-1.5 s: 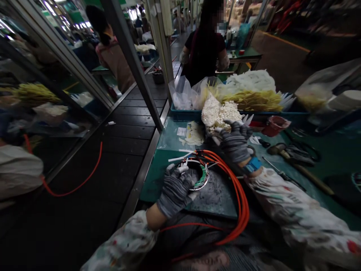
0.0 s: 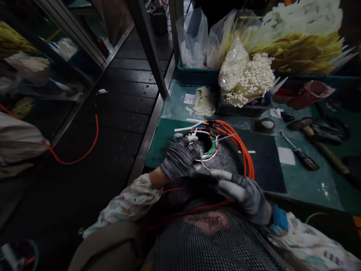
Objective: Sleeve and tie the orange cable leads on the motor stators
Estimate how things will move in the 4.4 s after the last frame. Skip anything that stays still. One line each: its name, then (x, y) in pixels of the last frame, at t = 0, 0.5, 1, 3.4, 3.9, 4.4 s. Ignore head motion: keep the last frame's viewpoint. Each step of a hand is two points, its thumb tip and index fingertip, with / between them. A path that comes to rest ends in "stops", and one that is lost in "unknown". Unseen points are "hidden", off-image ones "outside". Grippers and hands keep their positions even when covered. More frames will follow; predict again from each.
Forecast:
motor stator with orange cable leads: (203, 145) (200, 146) (200, 146) (202, 142) (201, 158) (209, 156)
left hand: (203, 163)/(202, 152) (202, 162)/(200, 154) (203, 161)/(201, 156) (200, 135)/(197, 126) (199, 172)/(202, 159) (208, 168)/(212, 153)
right hand: (219, 180)/(212, 174) (206, 147)/(201, 146) (211, 142)/(206, 142) (231, 165)/(231, 159) (212, 183)/(207, 173) unknown

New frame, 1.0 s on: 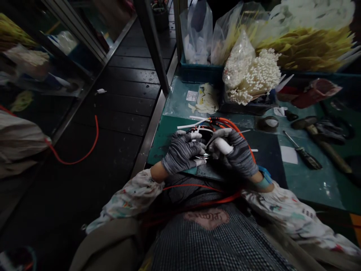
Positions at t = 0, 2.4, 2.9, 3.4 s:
motor stator with orange cable leads: (203, 143) (204, 140) (204, 155) (212, 153)
left hand: (205, 159)/(203, 153) (202, 132)/(200, 123) (202, 169)/(206, 156) (211, 165)/(215, 150)
right hand: (215, 139)/(210, 139) (234, 163)/(234, 157) (214, 181)/(210, 170) unknown

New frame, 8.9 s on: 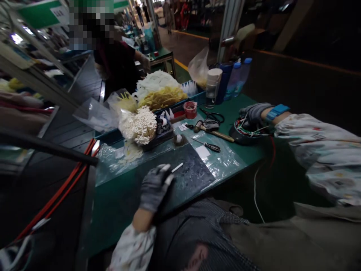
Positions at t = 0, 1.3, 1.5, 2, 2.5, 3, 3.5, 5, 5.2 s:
motor stator with orange cable leads: (246, 130) (179, 180) (165, 190) (167, 185) (173, 181) (169, 180) (168, 178) (165, 169) (163, 169)
short white sleeve tube: (177, 168) (187, 148) stops
left hand: (168, 175)/(168, 167) (194, 196)/(165, 169) (173, 201)/(154, 180) (186, 192)/(160, 178) (183, 189)/(166, 172) (182, 191)/(161, 171) (184, 192)/(164, 172) (168, 177)/(159, 156) (167, 176)/(155, 154)
right hand: (244, 88)/(241, 92) (175, 166)/(178, 170) (168, 173)/(168, 174) (177, 182)/(164, 169) (185, 187)/(181, 182) (180, 186)/(173, 186) (183, 183)/(170, 171) (166, 165)/(164, 156) (167, 159)/(161, 140)

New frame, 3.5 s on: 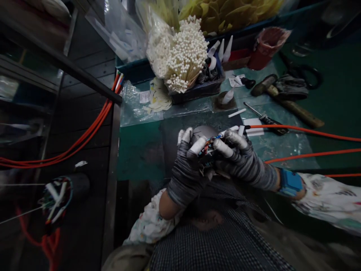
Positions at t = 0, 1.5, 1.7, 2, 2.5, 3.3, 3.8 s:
motor stator with orange cable leads: (205, 148) (197, 133) stops
left hand: (221, 171)/(205, 140) (201, 145)/(196, 115) (198, 142)/(190, 110) (203, 139)/(191, 130) (201, 160)/(194, 145) (194, 152)/(196, 146) (202, 156)/(197, 147)
right hand: (219, 158)/(216, 143) (200, 128)/(198, 117) (208, 123)/(210, 90) (207, 160)/(204, 144) (205, 150)/(201, 142) (207, 146)/(200, 145) (206, 150)/(199, 144)

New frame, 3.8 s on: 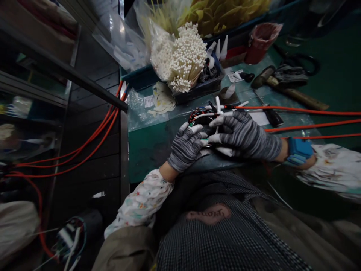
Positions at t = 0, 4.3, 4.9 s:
left hand: (211, 150)/(206, 143) (216, 131)/(200, 123) (219, 127)/(203, 121)
right hand: (215, 143)/(208, 138) (243, 118)/(223, 112) (240, 78)/(241, 75)

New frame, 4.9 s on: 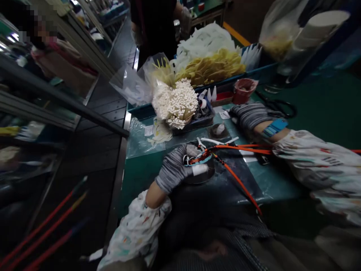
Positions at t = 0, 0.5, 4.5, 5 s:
left hand: (209, 168)/(195, 158) (208, 168)/(193, 158) (208, 165)/(201, 150) (209, 169)/(201, 158)
right hand: (230, 116)/(230, 114) (225, 176)/(217, 159) (211, 157)/(205, 163) (216, 168)/(213, 170)

